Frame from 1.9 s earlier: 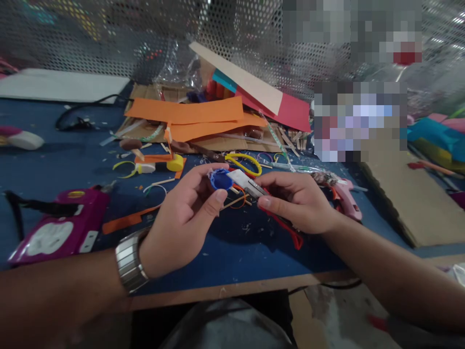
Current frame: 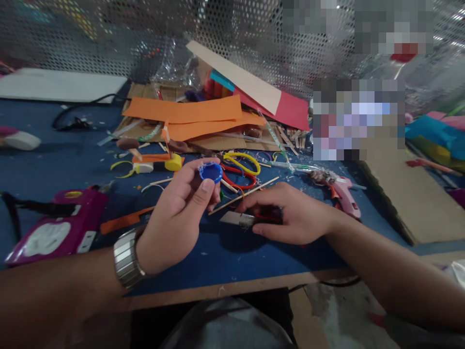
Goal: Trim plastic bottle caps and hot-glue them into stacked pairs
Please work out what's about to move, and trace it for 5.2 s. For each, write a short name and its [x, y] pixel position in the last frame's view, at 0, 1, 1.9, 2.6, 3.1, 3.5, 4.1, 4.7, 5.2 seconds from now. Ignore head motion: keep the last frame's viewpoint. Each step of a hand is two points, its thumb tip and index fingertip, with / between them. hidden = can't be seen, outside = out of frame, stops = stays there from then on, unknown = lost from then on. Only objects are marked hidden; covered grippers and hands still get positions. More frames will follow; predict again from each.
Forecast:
blue plastic bottle cap: [211, 174] [238, 210] [237, 212] [241, 212] [236, 205] [238, 208] [238, 211] [239, 215] [236, 211]
left hand: [217, 175]/[220, 166] [249, 223]/[238, 204] [250, 226]/[235, 204] [250, 230]/[236, 204] [247, 220]/[232, 196] [249, 224]/[233, 200] [252, 228]/[229, 204] [252, 234]/[229, 214] [249, 229]/[227, 208]
right hand: [252, 231]/[239, 218] [253, 212]/[248, 215] [248, 214]/[246, 213] [254, 211]/[253, 216] [258, 203]/[261, 206] [250, 214]/[246, 213] [251, 216]/[249, 212] [254, 221]/[250, 222] [253, 219]/[252, 219]

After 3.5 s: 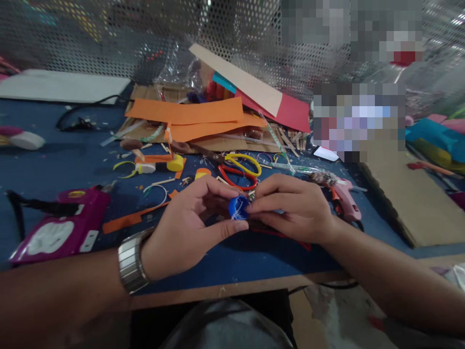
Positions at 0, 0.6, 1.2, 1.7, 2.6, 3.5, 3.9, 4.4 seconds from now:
left hand: [251, 225]/[234, 200] [253, 228]/[231, 204] [253, 235]/[231, 214] [250, 229]/[228, 209] [250, 224]/[241, 203] [251, 222]/[239, 199] [254, 233]/[235, 205] [253, 228]/[232, 204]
right hand: [251, 215]/[247, 214] [252, 217]/[251, 213] [256, 221]/[251, 223] [255, 219]/[253, 220] [252, 218]/[250, 217] [250, 217]/[249, 216] [255, 216]/[252, 219] [253, 209]/[250, 202]

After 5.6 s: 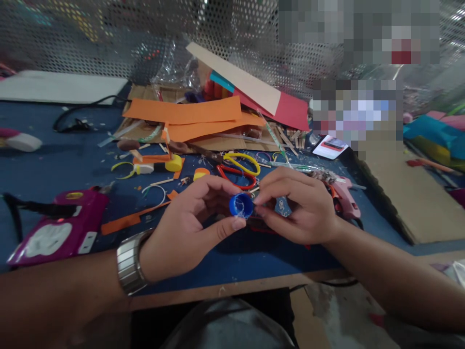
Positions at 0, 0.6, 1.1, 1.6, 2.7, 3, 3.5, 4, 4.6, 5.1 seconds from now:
blue plastic bottle cap: [241, 206] [242, 215] [244, 222] [238, 211] stops
left hand: [250, 221]/[240, 198] [253, 235]/[238, 207] [254, 241]/[240, 218] [250, 228]/[232, 207] [249, 228]/[231, 207] [251, 226]/[231, 204] [250, 230]/[232, 206] [247, 226]/[230, 207] [249, 222]/[228, 199] [251, 228]/[232, 202]
right hand: [257, 205]/[256, 207] [256, 213]/[256, 220] [257, 219]/[259, 226] [258, 228]/[263, 234] [245, 219]/[254, 210] [246, 216]/[253, 215] [247, 216]/[250, 216] [246, 217]/[252, 217] [251, 213]/[261, 216] [245, 225]/[247, 221]

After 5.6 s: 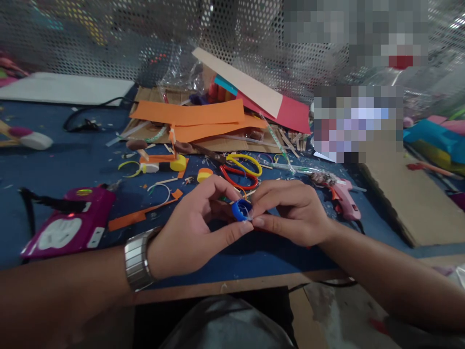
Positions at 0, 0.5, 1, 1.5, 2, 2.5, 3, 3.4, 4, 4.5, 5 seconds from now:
blue plastic bottle cap: [242, 210] [243, 211] [246, 211] [242, 207] [248, 222] [248, 217] [245, 206] [244, 205] [246, 210] [241, 198] [246, 207]
left hand: [255, 226]/[237, 206] [254, 226]/[238, 206] [253, 223]/[243, 206] [246, 208]/[249, 198] [256, 222]/[252, 221] [257, 229]/[255, 210] [249, 209]/[251, 199] [245, 206]/[253, 198] [253, 218]/[250, 202] [245, 200]/[246, 188] [254, 220]/[251, 201]
right hand: [248, 226]/[250, 226] [251, 228]/[252, 224] [267, 195]/[266, 201] [277, 173]/[277, 189] [251, 220]/[242, 216] [251, 218]/[253, 218] [257, 201]/[260, 200] [263, 183]/[257, 182] [255, 203]/[254, 203] [267, 180]/[268, 197] [252, 205]/[253, 204]

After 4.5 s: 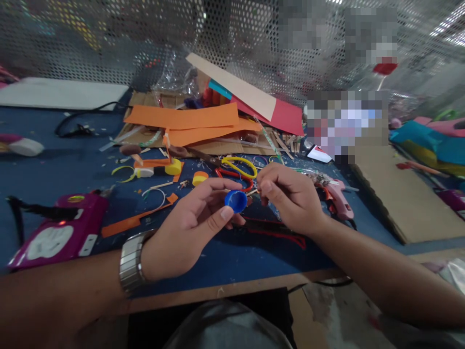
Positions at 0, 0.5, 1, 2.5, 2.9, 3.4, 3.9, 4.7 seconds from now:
blue plastic bottle cap: [235, 202] [240, 210] [238, 206] [240, 209] [241, 209] [240, 207] [241, 213] [242, 214]
left hand: [239, 204]/[240, 191] [248, 223]/[245, 204] [241, 212]/[242, 195] [245, 220]/[245, 202] [245, 216]/[243, 201] [242, 211]/[242, 198] [248, 228]/[238, 206] [250, 223]/[247, 210]
right hand: [261, 183]/[262, 199] [246, 208]/[247, 207] [268, 181]/[266, 188] [247, 204]/[253, 208] [249, 206]/[254, 209] [262, 188]/[258, 200] [249, 206]/[252, 208] [255, 212]/[262, 219]

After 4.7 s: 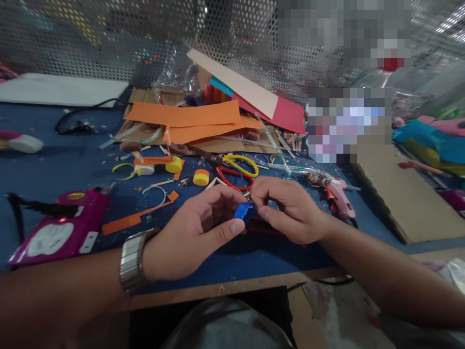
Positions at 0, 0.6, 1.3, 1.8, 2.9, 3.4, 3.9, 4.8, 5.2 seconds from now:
blue plastic bottle cap: [243, 212] [241, 205] [244, 214] [241, 212] [245, 216] [243, 212] [243, 208] [241, 202] [241, 201]
left hand: [252, 221]/[249, 208] [246, 205]/[245, 201] [261, 224]/[244, 213] [252, 208]/[243, 207] [262, 225]/[250, 213] [261, 219]/[247, 214] [255, 213]/[246, 204] [246, 204]/[249, 193] [244, 207]/[248, 192]
right hand: [256, 210]/[264, 218] [247, 204]/[244, 194] [250, 210]/[253, 212] [256, 200]/[258, 206] [248, 216]/[250, 217] [247, 213]/[249, 215] [250, 204]/[254, 210] [259, 189]/[260, 193] [271, 173]/[268, 182]

